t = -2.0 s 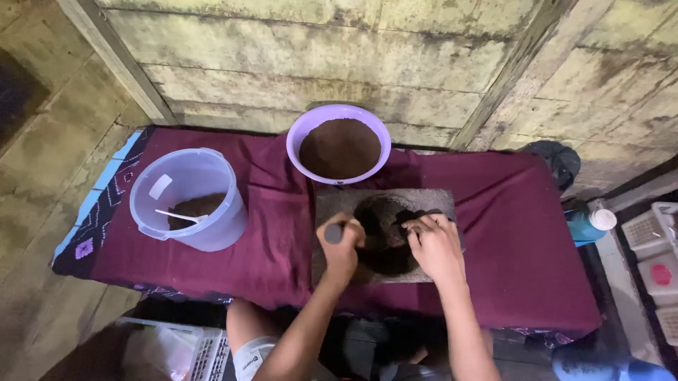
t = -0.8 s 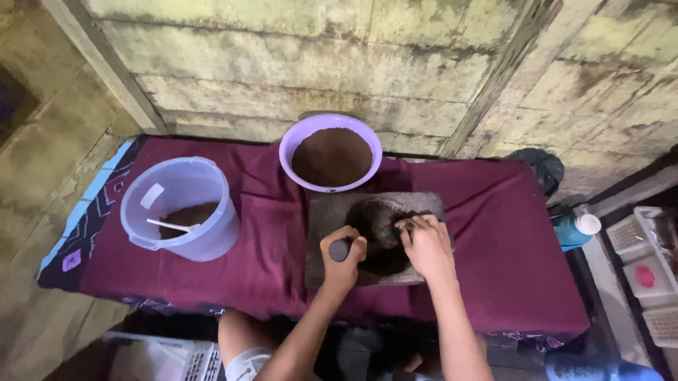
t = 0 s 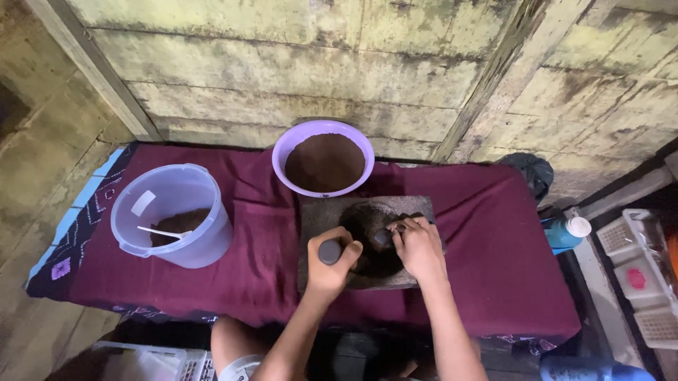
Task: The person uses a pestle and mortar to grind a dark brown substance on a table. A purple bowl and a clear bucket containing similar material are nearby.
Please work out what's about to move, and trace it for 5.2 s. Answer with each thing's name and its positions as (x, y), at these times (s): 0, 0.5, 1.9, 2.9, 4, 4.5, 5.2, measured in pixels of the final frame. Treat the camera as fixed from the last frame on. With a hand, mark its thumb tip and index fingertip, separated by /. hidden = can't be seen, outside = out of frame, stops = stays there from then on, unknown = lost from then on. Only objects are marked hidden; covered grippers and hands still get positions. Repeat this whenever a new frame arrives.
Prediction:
dark grey pestle: (338, 254) (343, 253) (336, 243) (355, 256) (343, 247) stops
left hand: (358, 240)/(353, 260) (364, 239)/(357, 258) (353, 226)/(349, 244) (381, 247)/(369, 263) (363, 237)/(355, 252) (366, 235)/(360, 255) (361, 231)/(358, 250)

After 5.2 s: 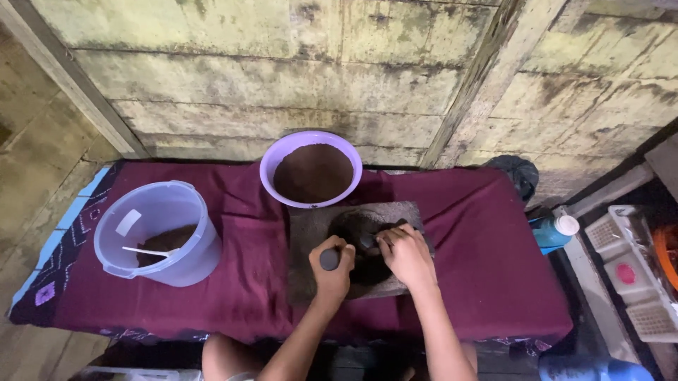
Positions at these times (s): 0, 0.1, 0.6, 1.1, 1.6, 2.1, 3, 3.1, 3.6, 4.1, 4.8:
dark grey pestle: (337, 260) (338, 260) (337, 260) (331, 262) (339, 266) (319, 245) (314, 256) (317, 254) (327, 267) (349, 269) (343, 253)
left hand: (350, 243)/(347, 263) (356, 245)/(352, 265) (353, 244)/(350, 263) (346, 243)/(345, 263) (360, 252)/(354, 267) (333, 233)/(328, 246) (315, 241)/(308, 254) (319, 241)/(314, 253) (347, 256)/(340, 273) (372, 257)/(364, 274) (362, 239)/(356, 260)

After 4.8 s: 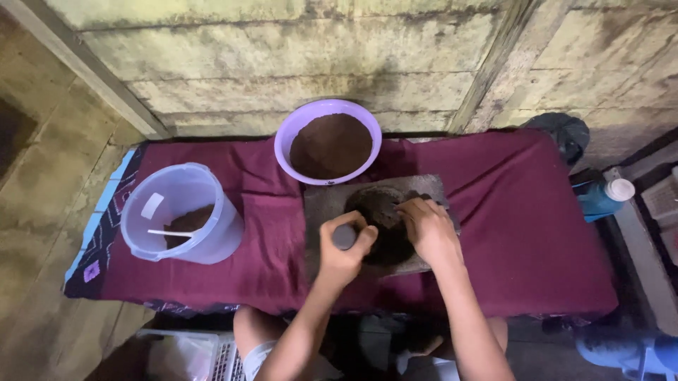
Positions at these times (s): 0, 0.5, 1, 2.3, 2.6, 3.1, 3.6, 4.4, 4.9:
dark grey pestle: (351, 238) (344, 234) (351, 236) (332, 242) (339, 240) (334, 249) (324, 248) (343, 249) (338, 251)
left hand: (372, 223)/(365, 246) (365, 216)/(359, 238) (369, 220)/(366, 242) (351, 226)/(347, 244) (361, 227)/(355, 244) (355, 232)/(350, 254) (344, 230)/(339, 253) (362, 232)/(359, 251) (359, 238)/(355, 256)

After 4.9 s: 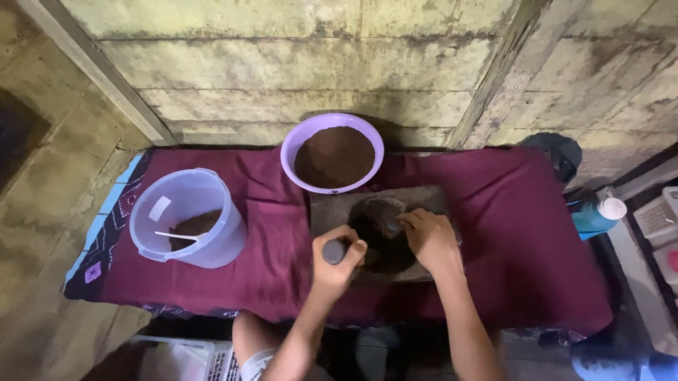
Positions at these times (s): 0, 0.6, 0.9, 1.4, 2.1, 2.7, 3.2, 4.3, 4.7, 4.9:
dark grey pestle: (344, 253) (352, 248) (347, 250) (356, 253) (361, 252) (343, 242) (350, 247) (347, 249) (349, 253) (362, 241)
left hand: (365, 241)/(360, 258) (370, 234)/(367, 252) (366, 235)/(361, 253) (375, 237)/(373, 254) (383, 237)/(373, 257) (361, 229)/(359, 248) (369, 232)/(366, 250) (366, 233)/(364, 253) (370, 243)/(364, 258) (381, 229)/(376, 243)

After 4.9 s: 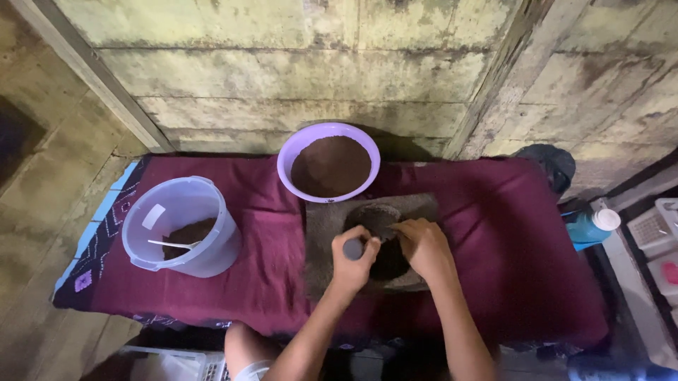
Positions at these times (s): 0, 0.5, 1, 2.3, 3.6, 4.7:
dark grey pestle: (358, 252) (346, 253) (349, 254) (344, 258) (331, 255) (338, 261)
left hand: (377, 239)/(373, 254) (363, 237)/(362, 255) (370, 239)/(366, 255) (364, 241)/(359, 261) (344, 238)/(338, 255) (358, 244)/(354, 263)

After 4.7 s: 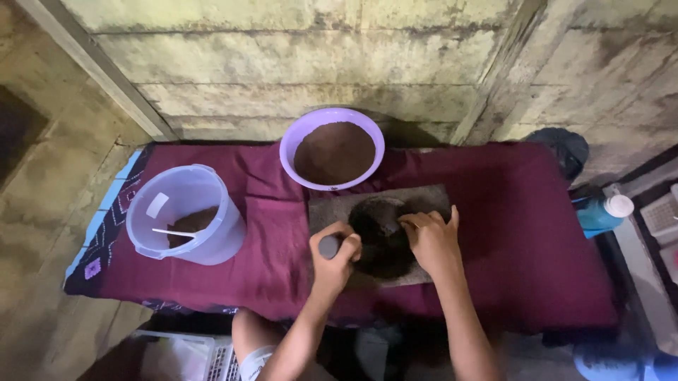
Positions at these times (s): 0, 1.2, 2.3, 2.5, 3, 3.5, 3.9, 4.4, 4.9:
dark grey pestle: (339, 250) (332, 251) (342, 251) (347, 250) (340, 248) (340, 249) (348, 248) (353, 251) (344, 246)

